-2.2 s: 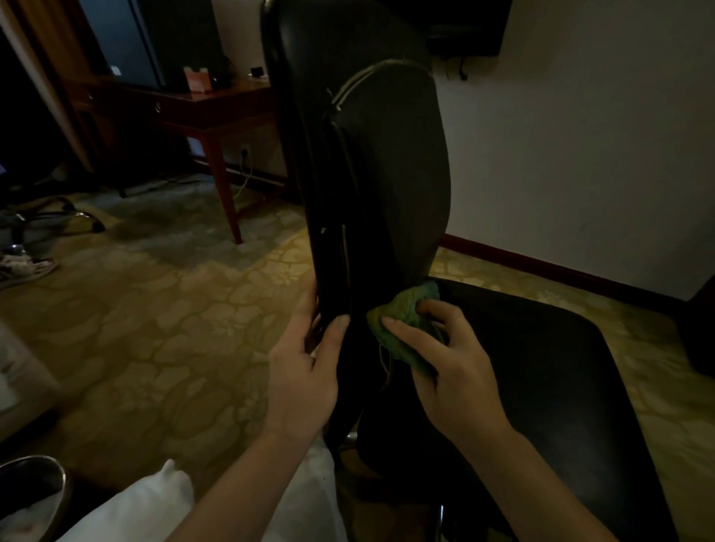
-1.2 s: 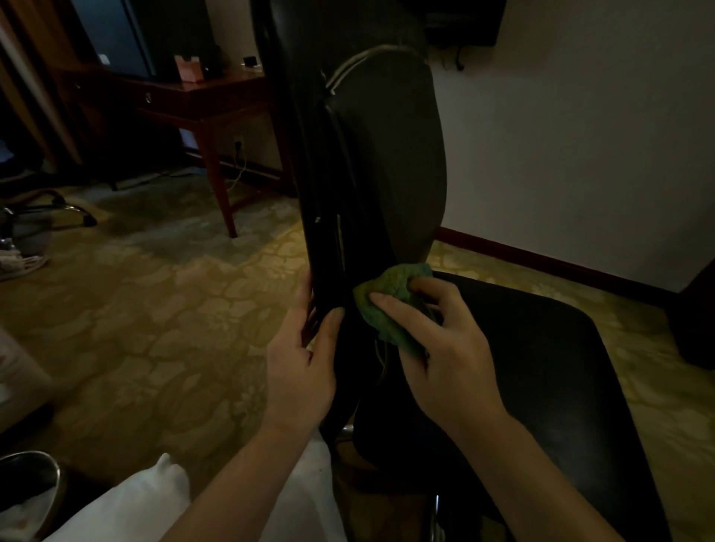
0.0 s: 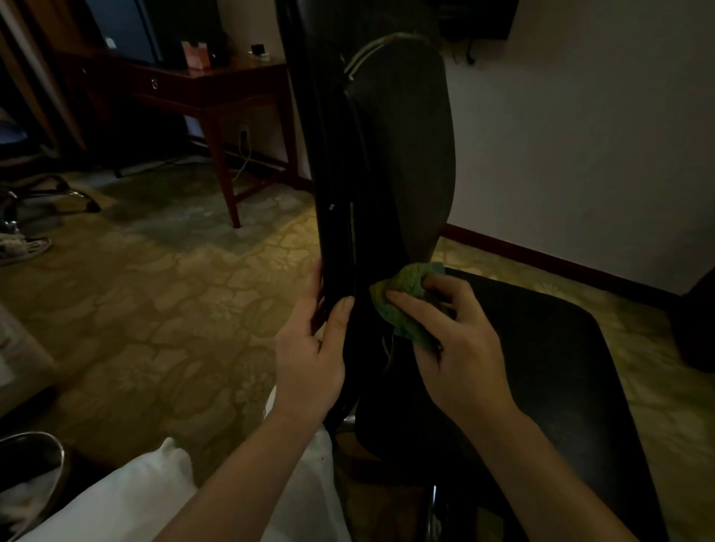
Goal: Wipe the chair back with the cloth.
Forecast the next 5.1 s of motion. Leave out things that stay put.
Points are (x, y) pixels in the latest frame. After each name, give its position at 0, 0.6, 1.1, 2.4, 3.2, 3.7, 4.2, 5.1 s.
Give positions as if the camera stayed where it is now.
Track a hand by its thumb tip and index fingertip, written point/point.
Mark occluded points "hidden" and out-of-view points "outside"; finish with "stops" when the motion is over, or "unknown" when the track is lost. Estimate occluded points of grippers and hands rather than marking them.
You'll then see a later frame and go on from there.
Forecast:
green cleaning cloth: (407, 300) (411, 323) (409, 320) (406, 345) (406, 401) (398, 374) (415, 373) (410, 392)
left hand: (345, 300)/(319, 253) (345, 299)/(317, 253) (343, 301)/(317, 255) (342, 365)/(331, 336) (339, 367)/(329, 338) (339, 367)/(329, 338) (342, 369)/(328, 338) (344, 375)/(331, 344)
right hand: (410, 327)/(397, 291) (414, 351)/(400, 318) (414, 346)/(400, 316) (403, 375)/(395, 339) (405, 431)/(394, 396) (394, 406)/(390, 372) (417, 404)/(410, 366) (409, 426)/(406, 385)

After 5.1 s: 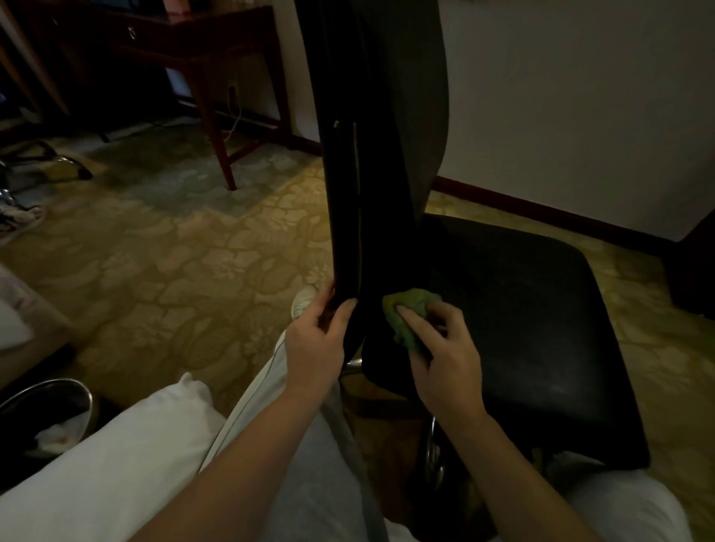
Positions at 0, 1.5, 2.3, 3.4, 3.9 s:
green cleaning cloth: (409, 314) (383, 351) (423, 215) (388, 132) (395, 143)
left hand: (347, 301)/(334, 275) (349, 305)/(337, 277) (348, 190)/(343, 159) (318, 155)/(330, 122) (330, 154)/(328, 121)
right hand: (408, 344)/(405, 308) (385, 373)/(382, 340) (420, 232)/(426, 182) (384, 171)/(377, 111) (393, 186)/(386, 121)

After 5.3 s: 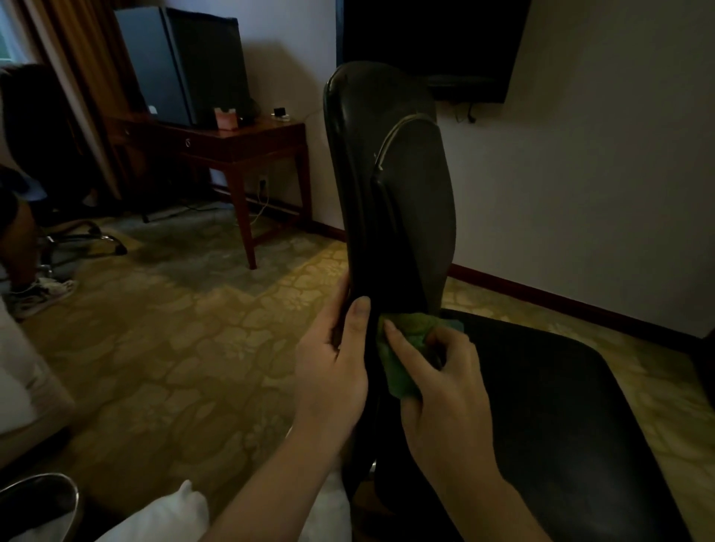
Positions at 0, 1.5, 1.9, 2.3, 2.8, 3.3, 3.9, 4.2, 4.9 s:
green cleaning cloth: (411, 348) (425, 308) (412, 369) (407, 328) (427, 321) (412, 362) (404, 385) (399, 344) (404, 348)
left hand: (360, 300)/(352, 264) (360, 308)/(355, 270) (362, 305)/(354, 270) (362, 308)/(354, 270) (360, 312)/(349, 275) stops
right hand: (400, 384)/(392, 320) (421, 337)/(418, 287) (405, 396)/(397, 354) (402, 355)/(398, 313) (419, 344)/(418, 303) (404, 390)/(398, 346) (397, 411)/(393, 370) (395, 372)/(395, 329) (399, 369)/(399, 325)

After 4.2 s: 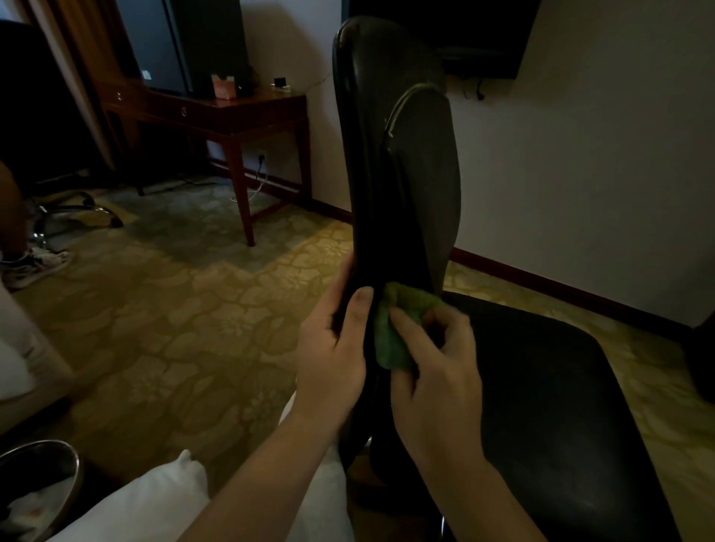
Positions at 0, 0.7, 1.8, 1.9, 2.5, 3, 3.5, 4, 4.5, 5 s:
green cleaning cloth: (402, 321) (407, 324) (423, 325) (408, 317) (405, 324) (420, 369) (397, 410) (400, 388) (401, 390) (407, 370)
left hand: (364, 287)/(357, 249) (364, 289)/(359, 250) (364, 310)/(358, 271) (364, 315)/(359, 278) (362, 352)/(361, 313) (363, 364)/(360, 327) stops
right hand: (397, 348)/(398, 305) (402, 345)/(403, 302) (415, 355)/(418, 304) (403, 343)/(403, 300) (399, 349)/(403, 307) (418, 396)/(416, 348) (389, 443)/(389, 394) (394, 414)/(392, 376) (389, 413)/(389, 382) (403, 385)/(398, 357)

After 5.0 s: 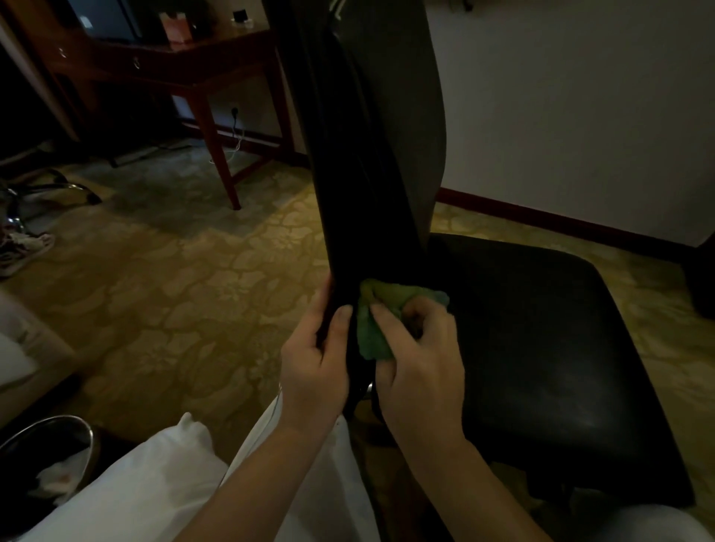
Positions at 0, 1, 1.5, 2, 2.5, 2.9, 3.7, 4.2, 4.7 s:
green cleaning cloth: (391, 313) (399, 345) (380, 372) (374, 356) (407, 332) (378, 375) (395, 381) (379, 383) (377, 353)
left hand: (343, 309)/(329, 270) (343, 311)/(330, 271) (343, 311)/(331, 272) (344, 311)/(331, 271) (342, 312)/(330, 272) (343, 317)/(332, 279) (344, 343)/(338, 315) stops
right hand: (387, 329)/(382, 300) (395, 372)/(394, 327) (379, 394)/(373, 353) (371, 384)/(369, 343) (403, 360)/(408, 310) (375, 403)/(373, 363) (390, 409)/(390, 367) (374, 419)/(372, 379) (374, 385)/(373, 343)

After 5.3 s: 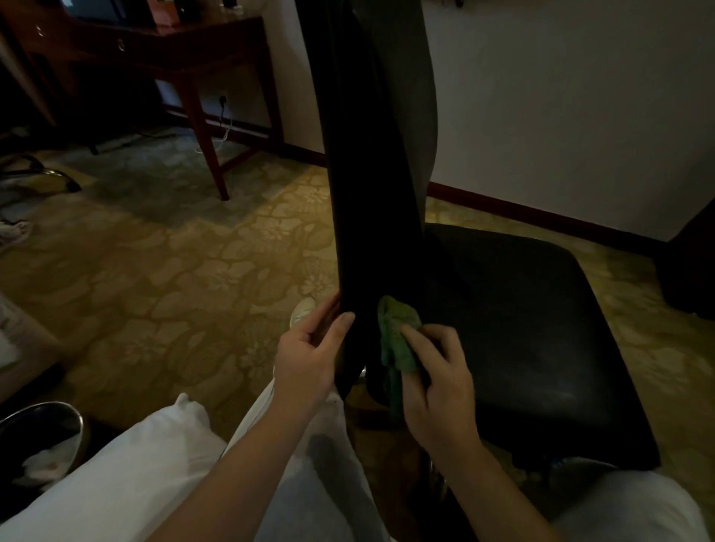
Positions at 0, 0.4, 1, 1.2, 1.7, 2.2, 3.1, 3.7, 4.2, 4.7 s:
green cleaning cloth: (399, 341) (384, 373) (373, 345) (386, 368) (372, 356) (371, 345) (371, 388) (418, 365) (455, 228) (445, 0)
left hand: (344, 318)/(340, 292) (346, 317)/(341, 291) (344, 315)/(341, 293) (345, 313)/(339, 290) (345, 312)/(340, 289) (347, 316)/(345, 293) (344, 313)/(340, 292) (353, 305)/(355, 293) (358, 157)/(335, 122) outside
right hand: (401, 357)/(400, 322) (385, 394)/(378, 360) (368, 375)/(367, 340) (387, 388)/(385, 356) (373, 379)/(368, 346) (375, 364)/(371, 332) (383, 394)/(372, 371) (432, 370)/(412, 346) (477, 224)/(450, 195) (442, 12)/outside

